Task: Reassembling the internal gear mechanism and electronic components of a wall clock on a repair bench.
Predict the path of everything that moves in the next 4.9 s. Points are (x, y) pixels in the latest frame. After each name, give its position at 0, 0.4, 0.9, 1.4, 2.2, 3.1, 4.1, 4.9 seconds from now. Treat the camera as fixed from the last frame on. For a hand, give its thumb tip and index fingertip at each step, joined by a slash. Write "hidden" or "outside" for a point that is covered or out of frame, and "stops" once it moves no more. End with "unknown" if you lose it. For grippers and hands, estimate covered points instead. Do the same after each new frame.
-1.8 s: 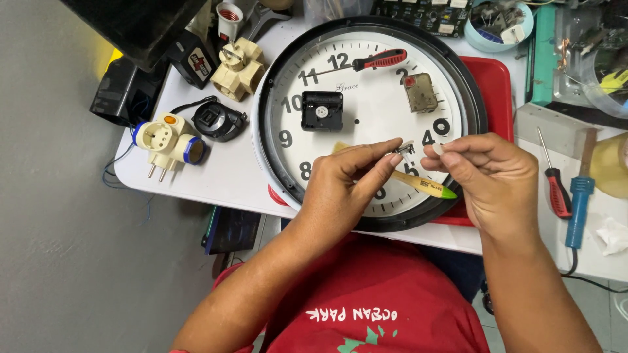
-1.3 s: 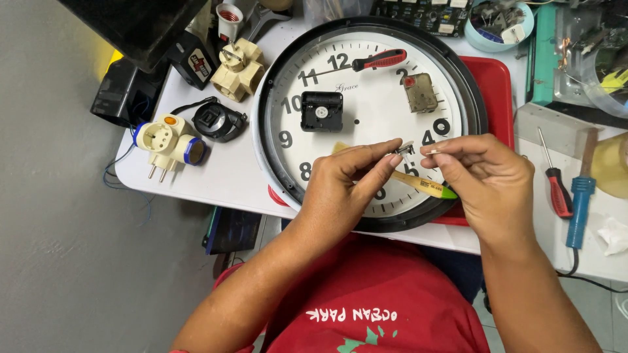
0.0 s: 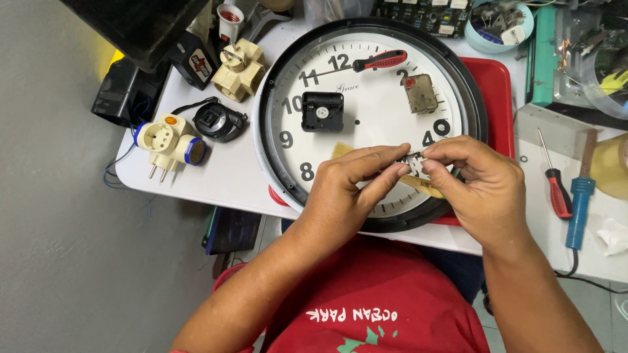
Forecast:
small white plastic gear: (420, 165) (419, 163) (424, 166) (422, 166) (416, 165) (415, 165) (414, 166) (447, 154)
left hand: (405, 173)/(409, 152) (405, 172)/(410, 150) (408, 179)/(414, 151) (408, 177)/(412, 153) (402, 168)/(408, 152) (400, 161)/(403, 151) stops
right hand: (423, 164)/(427, 157) (427, 164)/(429, 155) (430, 164)/(433, 155) (426, 163)/(429, 154) (422, 162)/(428, 152) (415, 162)/(417, 149) (414, 166)/(416, 155) (454, 164)/(455, 154)

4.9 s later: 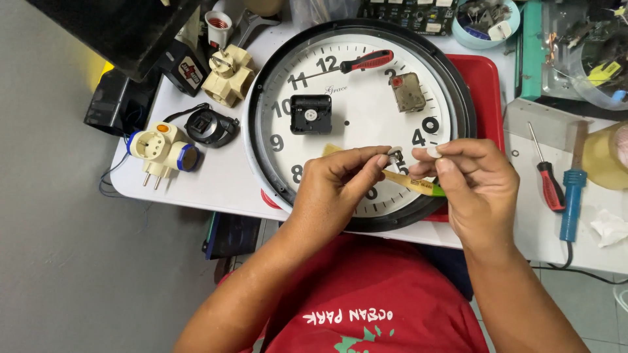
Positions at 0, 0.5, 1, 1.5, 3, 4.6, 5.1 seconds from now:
clock gear assembly with copper coil: (394, 156) (394, 156) (395, 156) (394, 156) (402, 166) (298, 77) (263, 62)
small white plastic gear: (434, 152) (425, 152) (406, 163) (400, 160) (407, 169) hidden hidden
left hand: (384, 163)/(392, 151) (384, 162)/(391, 151) (384, 163)/(391, 153) (385, 163)/(392, 153) (394, 178)/(399, 158) (277, 77)/(293, 73) (244, 57)/(263, 61)
right hand: (441, 162)/(442, 152) (428, 160)/(432, 151) (412, 165)/(411, 164) (407, 160)/(407, 161) (414, 169)/(419, 159) unknown

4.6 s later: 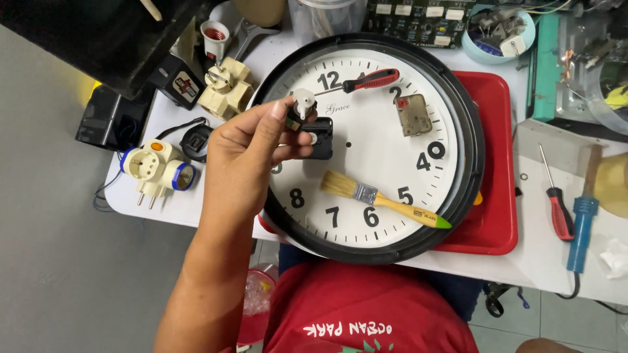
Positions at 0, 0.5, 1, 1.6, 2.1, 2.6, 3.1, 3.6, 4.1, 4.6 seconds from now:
clock gear assembly with copper coil: (300, 107) (264, 86) (250, 78) (298, 103) (332, 115) (314, 108) (331, 118) (363, 129) (377, 128) (373, 139)
black square clock movement case: (316, 138) (316, 138) (316, 138) (347, 149) (361, 151) stops
left hand: (279, 109)/(295, 101) (243, 84)/(264, 84) (228, 73)/(249, 76) (280, 95)/(296, 102) (317, 110)/(335, 110) (297, 104)/(313, 104) (315, 112)/(333, 112) (348, 121)/(366, 125) (371, 134)/(382, 118) (372, 160)/(370, 132)

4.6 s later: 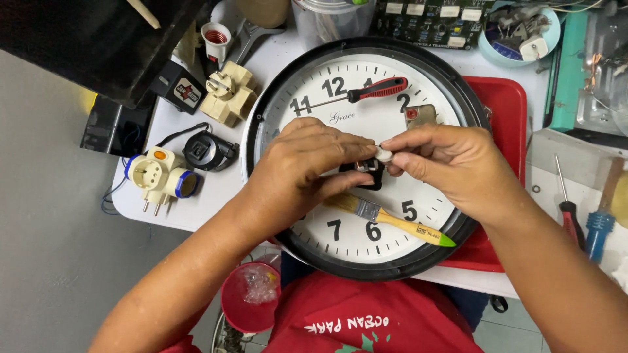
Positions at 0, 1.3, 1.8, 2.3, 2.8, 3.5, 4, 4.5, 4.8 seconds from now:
clock gear assembly with copper coil: (376, 158) (390, 158) (380, 161) (369, 163) (371, 156) (365, 160) (368, 158) (375, 162) (375, 164)
left hand: (374, 183)/(372, 154) (373, 172)/(383, 156) (367, 173)/(375, 152) (363, 179)/(358, 142) (335, 193)/(328, 121) (346, 200)/(339, 123) (351, 196)/(347, 126) (357, 198)/(349, 132) (358, 195)/(347, 134)
right hand: (396, 164)/(386, 144) (398, 157)/(390, 147) (391, 159)/(384, 152) (387, 162)/(379, 152) (388, 152)/(383, 148) (382, 156)/(377, 152) (385, 154)/(381, 150) (393, 161)/(387, 152) (392, 163)/(386, 155)

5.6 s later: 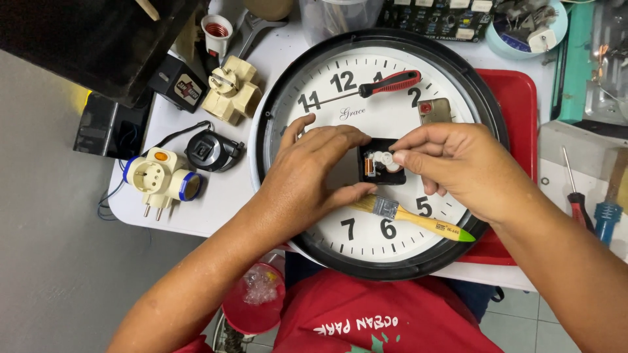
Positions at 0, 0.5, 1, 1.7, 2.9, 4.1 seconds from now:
clock gear assembly with copper coil: (381, 162) (380, 162) (380, 161) (378, 141) (410, 175) (410, 197)
black square clock movement case: (382, 162) (383, 160) (385, 161) (385, 143) (405, 176) (410, 192)
left hand: (375, 190)/(367, 140) (376, 191)/(366, 138) (376, 192)/(367, 139) (373, 171)/(364, 126) (396, 205)/(408, 164) (409, 217)/(416, 180)
right hand: (396, 159)/(390, 155) (394, 158)/(388, 155) (396, 158)/(392, 153) (425, 155)/(419, 120) (404, 203)/(415, 155) (426, 198)/(424, 192)

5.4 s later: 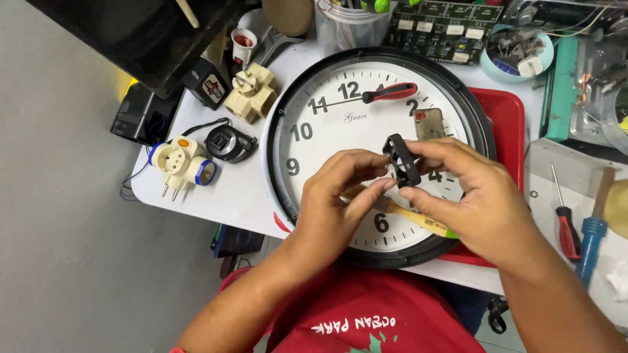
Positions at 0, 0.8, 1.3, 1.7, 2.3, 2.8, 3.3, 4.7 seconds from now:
clock gear assembly with copper coil: (391, 172) hidden hidden (409, 65) (431, 66) (364, 95) (380, 139) (394, 151)
black square clock movement case: (402, 162) (393, 72) (417, 38) (426, 30) (430, 24) (428, 65) hidden hidden
left hand: (390, 185)/(385, 163) (392, 107)/(374, 83) (412, 85)/(394, 56) (422, 85)/(404, 56) (423, 88)/(405, 55) (359, 116)/(349, 85) (374, 154)/(361, 131) (399, 167)/(375, 143)
right hand: (404, 196)/(406, 146) (414, 97)/(388, 55) (432, 73)/(399, 10) (440, 53)/(407, 2) (449, 40)/outside (448, 87)/(431, 44) (378, 170)/(376, 148) (396, 148)/(371, 140)

